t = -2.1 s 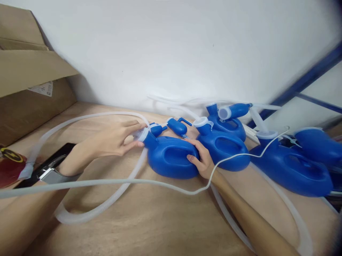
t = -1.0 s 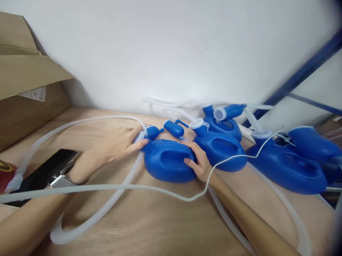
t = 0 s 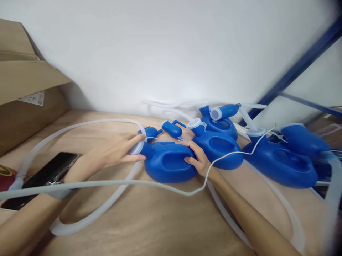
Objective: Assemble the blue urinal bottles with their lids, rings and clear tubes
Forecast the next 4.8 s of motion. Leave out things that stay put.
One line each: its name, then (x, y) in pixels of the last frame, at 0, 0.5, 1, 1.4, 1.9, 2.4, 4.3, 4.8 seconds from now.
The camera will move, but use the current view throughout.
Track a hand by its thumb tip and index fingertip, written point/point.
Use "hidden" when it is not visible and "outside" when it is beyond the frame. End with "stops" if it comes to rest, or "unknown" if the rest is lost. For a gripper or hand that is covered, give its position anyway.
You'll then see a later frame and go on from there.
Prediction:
blue urinal bottle: (170, 161) (170, 163) (165, 165) (165, 166) (165, 167) (165, 167) (169, 164) (168, 164)
white bottle lid: (138, 147) hidden hidden hidden hidden hidden (135, 140) (135, 140)
clear corrugated tube: (102, 121) (95, 121) (97, 121) (97, 121) (97, 121) (97, 121) hidden (99, 86)
left hand: (147, 156)/(146, 140) (147, 156)/(158, 139) (148, 154)/(155, 145) (149, 153)/(155, 145) (151, 144)/(151, 145) (149, 142)/(150, 143) unknown
right hand: (183, 156)/(178, 144) (183, 157)/(175, 140) (165, 161)/(154, 151) (166, 159)/(152, 152) (166, 159)/(151, 151) (165, 160)/(150, 151) (170, 153)/(160, 142) (167, 158)/(157, 146)

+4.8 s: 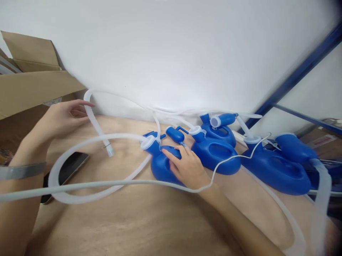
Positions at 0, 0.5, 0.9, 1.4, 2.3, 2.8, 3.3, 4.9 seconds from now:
clear corrugated tube: (115, 95) (102, 127) (103, 134) (83, 134) (90, 135) (77, 133) (81, 133) (96, 141)
blue funnel cup with handle: (151, 135) (151, 135) (154, 137) (169, 131) (193, 120) (197, 118) (199, 121) (210, 129)
metal wire clamp ring: (106, 146) (101, 92) (148, 124) (146, 131) (152, 126) (153, 129) (155, 129) (152, 132)
left hand: (97, 113)/(94, 108) (90, 105)/(84, 111) (119, 128)/(124, 113) (124, 127)/(123, 126) (135, 127)/(138, 122) (139, 127)/(137, 129) (142, 128)/(140, 128) (155, 136)/(153, 135)
right hand: (171, 160)/(162, 149) (160, 141)/(153, 131) (156, 144)/(148, 124) (164, 131)/(171, 134) (196, 121)/(204, 108) (208, 114)/(208, 108) (219, 114)/(211, 107) (231, 143)/(230, 111)

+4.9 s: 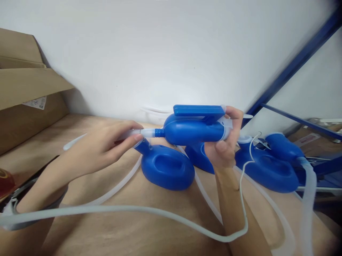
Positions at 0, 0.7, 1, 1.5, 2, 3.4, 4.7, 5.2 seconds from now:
clear corrugated tube: (69, 145) (69, 145) (70, 145) (71, 144) (73, 141) (70, 119) (78, 138) (86, 149)
blue funnel cup with handle: (195, 129) (194, 134) (195, 134) (196, 132) (192, 130) (193, 138) (190, 142) (190, 146)
left hand: (143, 137)/(142, 136) (145, 142)/(144, 142) (145, 143)/(145, 141) (143, 141)/(148, 138) (147, 144)/(150, 142) (148, 143)/(147, 159) (151, 144)/(152, 150) (152, 149)/(137, 162)
right hand: (218, 144)/(219, 111) (197, 146)/(213, 115) (198, 144)/(215, 115) (202, 137)/(216, 112) (203, 127)/(209, 110) (191, 140)/(211, 124) (178, 158)/(211, 136) (182, 166)/(216, 143)

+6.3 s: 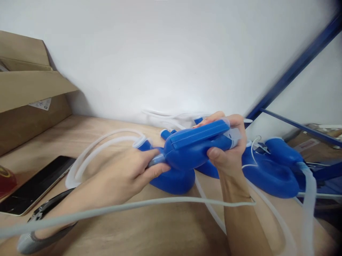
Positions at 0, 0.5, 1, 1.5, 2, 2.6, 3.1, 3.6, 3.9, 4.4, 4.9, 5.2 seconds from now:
clear corrugated tube: (77, 162) (72, 154) (77, 152) (80, 159) (67, 151) (63, 157) (68, 139) (52, 157) (63, 148) (61, 157) (62, 158) (65, 154)
blue funnel cup with handle: (197, 146) (188, 146) (184, 143) (188, 149) (210, 157) (204, 136) (214, 123) (198, 128) (197, 128) (196, 130) stops
metal wire clamp ring: hidden hidden hidden hidden hidden hidden (170, 124) (157, 134) (155, 134) (155, 137) stops
left hand: (167, 163)/(163, 170) (167, 162)/(155, 163) (169, 163)/(157, 161) (173, 167)/(167, 173) (176, 167)/(164, 168) (178, 163)/(169, 137) (166, 150)/(169, 138) (163, 140)/(163, 152) (160, 138)/(165, 150) (159, 142)/(163, 158) (162, 141)/(151, 159) (160, 140)/(148, 163)
right hand: (204, 152)/(216, 131) (189, 135)/(198, 129) (186, 127)/(193, 129) (188, 139)/(199, 135) (218, 163)/(233, 146) (210, 129)/(221, 125) (232, 108)/(232, 115) (212, 114)/(214, 118) (211, 117)/(214, 119) (207, 118)/(211, 119) (205, 118)/(209, 119) (204, 118)/(209, 120)

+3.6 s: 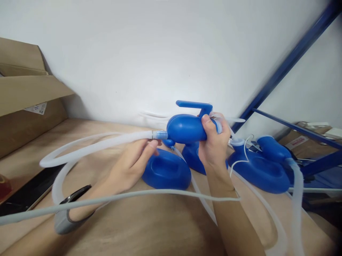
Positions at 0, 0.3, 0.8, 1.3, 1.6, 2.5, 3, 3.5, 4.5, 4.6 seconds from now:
clear corrugated tube: (51, 159) (61, 150) (59, 159) (61, 160) (63, 156) (65, 150) (65, 147) (60, 152) (47, 159) (51, 160)
blue funnel cup with handle: (191, 128) (190, 128) (189, 130) (188, 130) (187, 130) (186, 134) (180, 138) (180, 137) (181, 132) (181, 132)
left hand: (158, 140)/(158, 152) (155, 139)/(160, 150) (155, 142)/(159, 158) (157, 142)/(147, 159) (155, 141)/(144, 163) (153, 144)/(141, 155) (154, 145)/(144, 154) (154, 145)/(145, 156) unknown
right hand: (203, 115)/(205, 119) (202, 117)/(205, 119) (198, 119)/(202, 120) (196, 119)/(201, 119) (195, 119)/(201, 121) (190, 127)/(200, 128) (179, 140)/(193, 134) (183, 133)/(193, 129) (187, 120)/(192, 121) (187, 120)/(193, 121)

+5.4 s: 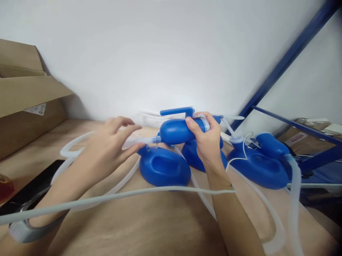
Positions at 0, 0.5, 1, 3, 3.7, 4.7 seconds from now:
blue urinal bottle: (165, 167) (165, 167) (163, 171) (107, 139) (117, 140) (117, 140)
white bottle lid: hidden hidden (133, 142) (112, 109) (120, 111) (120, 111)
clear corrugated tube: (65, 151) (63, 165) (67, 179) (38, 124) (65, 130) (65, 130)
blue funnel cup with handle: (182, 130) (171, 117) (178, 137) (102, 116) (111, 119) (111, 119)
metal wire clamp ring: (153, 141) (145, 134) (160, 147) hidden hidden hidden
blue urinal bottle: (199, 155) (199, 155) (199, 155) (199, 155) (213, 167) (216, 168)
clear corrugated tube: (279, 230) (279, 230) (279, 230) (279, 230) outside outside
blue funnel cup with handle: hidden (164, 136) (164, 136) (164, 136) hidden (172, 140)
left hand: (146, 144)/(144, 132) (145, 136)/(140, 147) (163, 142)/(157, 156) (120, 125)/(127, 123) (180, 144)/(179, 141) (187, 150)/(174, 156)
right hand: (185, 118)/(192, 120) (189, 128)/(193, 112) (165, 163)/(166, 153) (136, 132)/(136, 129) unknown

